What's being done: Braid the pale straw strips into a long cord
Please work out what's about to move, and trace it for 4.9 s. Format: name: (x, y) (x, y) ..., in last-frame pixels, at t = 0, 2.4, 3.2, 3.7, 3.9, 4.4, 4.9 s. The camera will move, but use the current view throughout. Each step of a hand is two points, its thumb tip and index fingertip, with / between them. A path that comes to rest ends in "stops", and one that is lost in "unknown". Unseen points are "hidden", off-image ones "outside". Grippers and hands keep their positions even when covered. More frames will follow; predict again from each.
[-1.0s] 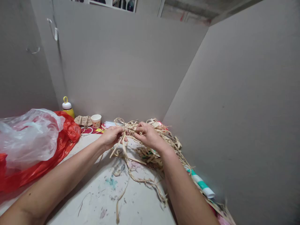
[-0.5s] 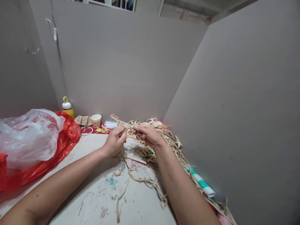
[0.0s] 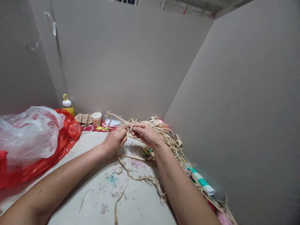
braided pale straw cord: (128, 128) (130, 61) (126, 45) outside (60, 16) (119, 92) (121, 141)
right hand: (132, 129)/(129, 127) (180, 15)/(181, 33) (128, 22)/(136, 32) (162, 89)/(161, 87) (172, 99)/(175, 99) (181, 76)/(173, 80) (129, 120)/(122, 117)

